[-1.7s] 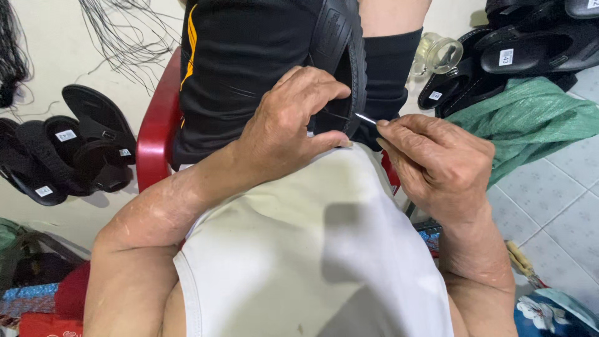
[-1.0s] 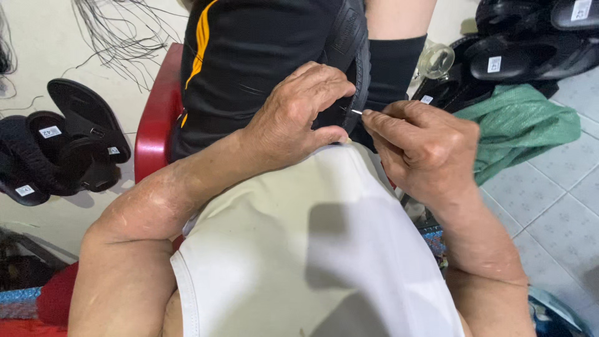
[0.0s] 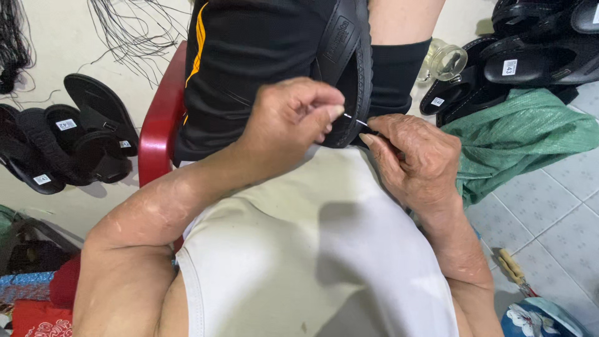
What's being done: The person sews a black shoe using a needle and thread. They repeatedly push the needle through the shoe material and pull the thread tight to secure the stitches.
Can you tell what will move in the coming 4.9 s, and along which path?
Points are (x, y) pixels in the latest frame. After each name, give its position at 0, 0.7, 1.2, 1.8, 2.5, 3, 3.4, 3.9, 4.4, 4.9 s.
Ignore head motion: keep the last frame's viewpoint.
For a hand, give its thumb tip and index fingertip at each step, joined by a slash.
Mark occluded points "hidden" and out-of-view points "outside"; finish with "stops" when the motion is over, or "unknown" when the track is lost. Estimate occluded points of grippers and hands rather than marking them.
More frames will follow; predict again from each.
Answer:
black sandal: (346, 67) (346, 67) (346, 67) (346, 67) (346, 67) (346, 67) (346, 67) (348, 62) (363, 63) (329, 112)
wooden-handled stitching awl: (374, 129) (404, 173) (447, 171) (501, 78) (420, 134) (432, 100) (466, 128) (375, 99) (367, 152) (374, 164)
black sewing thread: (339, 112) (368, 134) (366, 135) (382, 106) (333, 113) (335, 116) (332, 108) (220, 141) stops
left hand: (338, 108)/(342, 106) (339, 105)/(343, 83) (344, 110)/(345, 119) (345, 113)/(332, 127) (335, 133)/(327, 110) (328, 113)/(323, 131) (242, 99)/(240, 110) (292, 95)/(294, 70) (322, 97)/(341, 79) (307, 126)/(322, 114)
right hand: (364, 132)/(371, 126) (384, 171)/(396, 153) (400, 170)/(393, 166) (448, 66)/(452, 65) (395, 132)/(378, 111) (395, 108)/(399, 129) (425, 108)/(413, 99) (352, 96)/(377, 116) (353, 128)/(357, 116) (373, 168)/(372, 136)

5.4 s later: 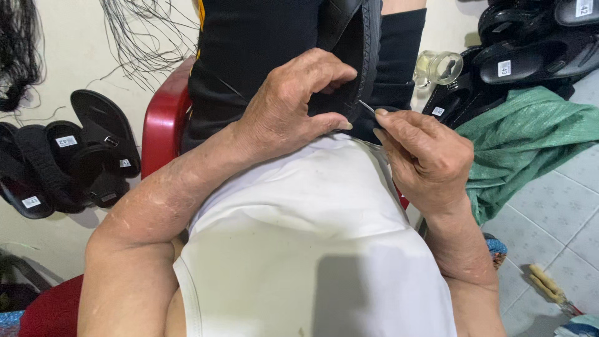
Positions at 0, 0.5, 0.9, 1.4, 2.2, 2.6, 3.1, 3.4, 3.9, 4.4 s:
black sandal: (354, 51) (356, 52) (352, 45) (364, 1) outside stops
wooden-handled stitching awl: (382, 117) (386, 111) (366, 98) (377, 95) (393, 107) (422, 122) (448, 115) (438, 84) (565, 57) (434, 101)
black sewing thread: (234, 91) (234, 91) (234, 91) (344, 79) (358, 87) (376, 104) (367, 104) (348, 85) (362, 86) (344, 88)
left hand: (355, 127)/(352, 75) (359, 125)/(359, 72) (348, 120)/(351, 69) (343, 97)/(332, 101) (344, 94)/(352, 84) (333, 74)/(337, 56) (344, 79)/(347, 84) (350, 91)/(349, 100) (324, 35)/(329, 62) (327, 87)/(310, 40)
right hand: (382, 124)/(381, 115) (401, 116)/(386, 112) (361, 104)/(367, 104) (373, 100)/(376, 97) (388, 109)/(386, 103) (382, 128)/(399, 107) (403, 122)/(396, 118) (383, 104)/(371, 88) (530, 46)/(539, 40) (405, 97)/(390, 89)

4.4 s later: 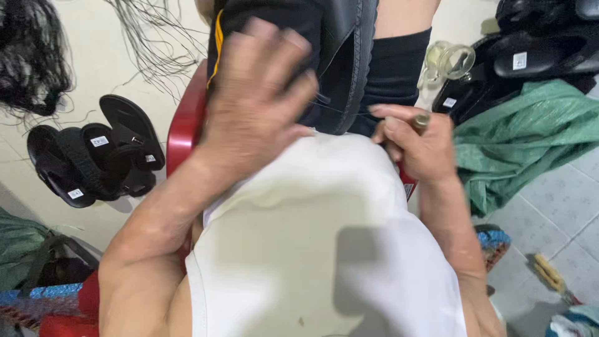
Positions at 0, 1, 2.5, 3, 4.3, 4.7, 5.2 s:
wooden-handled stitching awl: (420, 122) (420, 125) (371, 116) (362, 114) (395, 154) (382, 139) (443, 114)
black sewing thread: (337, 110) (361, 126) (341, 111) (332, 103) (363, 123) (351, 120) (354, 113)
left hand: (312, 128)/(299, 82) (346, 125)/(351, 126) (350, 133)/(348, 89) (337, 126)/(330, 102) (340, 102)/(344, 77) (341, 106)/(342, 113) (329, 116)/(329, 123)
right hand: (393, 119)/(382, 107) (377, 124)/(381, 138) (385, 122)/(373, 119) (364, 120)/(364, 111) (388, 157)/(390, 145) (343, 137)/(356, 143) (400, 135)/(379, 122)

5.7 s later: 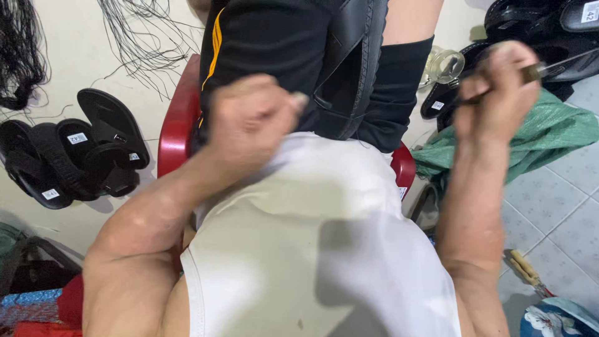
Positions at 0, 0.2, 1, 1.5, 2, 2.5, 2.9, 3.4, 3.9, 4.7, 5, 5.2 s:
black sandal: (354, 60) (354, 60) (354, 60) (354, 60) (356, 59) (358, 54) (358, 56) (359, 49) stops
wooden-handled stitching awl: (533, 72) (558, 83) (426, 105) (388, 133) (382, 125) (372, 110) (373, 116) (379, 117) (391, 134) (445, 140) (427, 118) (439, 100)
black sewing thread: (328, 105) (303, 97) (330, 110) (302, 105) (257, 72) (257, 72) (341, 102) (342, 91) (361, 113) (363, 130) (350, 120) (362, 108)
left hand: (294, 94)/(279, 120) (171, 45)/(159, 64) (333, 114)/(333, 125) (106, 41)/(101, 54) (351, 132)/(353, 91) (353, 129)/(355, 87) (344, 113)/(335, 111) (338, 97)/(344, 98) (345, 117)/(351, 108) (341, 107)/(339, 111) (348, 122)/(343, 134) (348, 112)/(341, 129)
right hand: (485, 64)/(492, 60) (532, 68)/(537, 65) (387, 115)/(390, 134) (384, 138)/(387, 121) (388, 127)/(380, 123) (381, 110)/(368, 108) (371, 119)/(376, 117) (368, 119)/(375, 114) (388, 141)/(388, 135) (400, 143)/(393, 139) (376, 131)/(367, 117) (386, 98)/(389, 94)

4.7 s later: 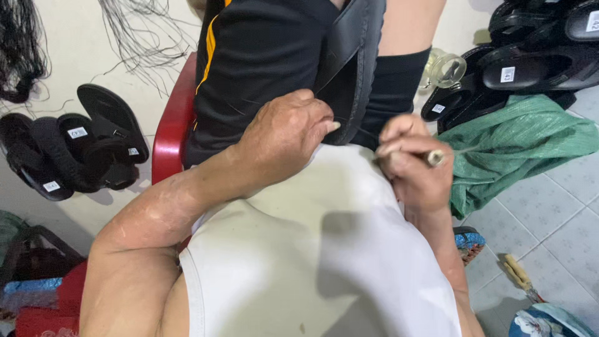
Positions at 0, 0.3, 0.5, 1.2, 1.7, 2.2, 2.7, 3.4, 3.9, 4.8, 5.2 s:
wooden-handled stitching awl: (434, 157) (416, 136) (429, 118) (479, 121) (436, 94) (435, 139) (373, 134) (380, 123) (366, 121) (388, 141) (402, 154)
black sewing thread: (356, 140) (342, 132) (354, 121) (329, 113) (352, 115) (372, 126) (302, 108) (302, 108) (340, 111) (355, 116) (348, 132)
left hand: (333, 119)/(332, 122) (338, 137)/(332, 148) (336, 129)/(330, 144) (304, 136)/(293, 54) (319, 99)/(326, 119) (351, 126)/(365, 127) (166, 78)/(139, 67) (353, 135)/(355, 92) (341, 132)/(340, 103) (337, 121)/(345, 113) (324, 107)/(330, 95)
right hand: (390, 158)/(384, 153) (366, 146)/(357, 132) (378, 112)/(380, 109) (439, 110)/(436, 109) (411, 95)/(396, 112) (385, 133)/(389, 148) (373, 143)/(373, 132) (394, 135)/(377, 122) (369, 123)/(367, 121) (382, 142)/(381, 137) (364, 149)/(380, 130)

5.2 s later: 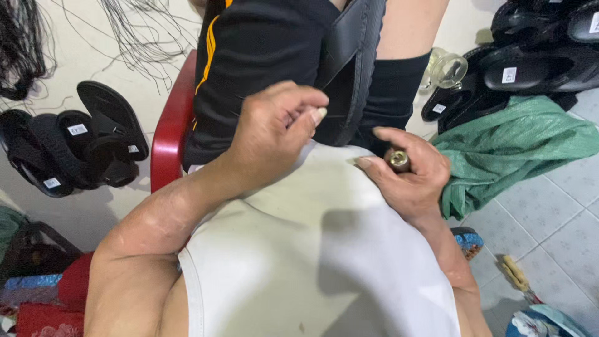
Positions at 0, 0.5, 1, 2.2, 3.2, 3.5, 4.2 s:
wooden-handled stitching awl: (399, 158) (405, 169) (424, 158) (501, 106) (431, 145) (383, 136) (382, 120)
black sewing thread: (346, 136) (353, 136) (359, 138) (305, 95) (347, 132) (302, 107) (302, 107)
left hand: (322, 111)/(328, 99) (333, 107)/(334, 118) (338, 111)/(341, 122) (234, 79)/(189, 14) (318, 125)/(316, 128) (121, 65)/(107, 59) (350, 135)/(353, 86)
right hand: (362, 153)/(378, 134) (360, 161)/(373, 144) (380, 173)/(383, 171) (477, 88)/(474, 88) (399, 142)/(394, 137) (381, 141)/(384, 128) (394, 127)/(376, 117)

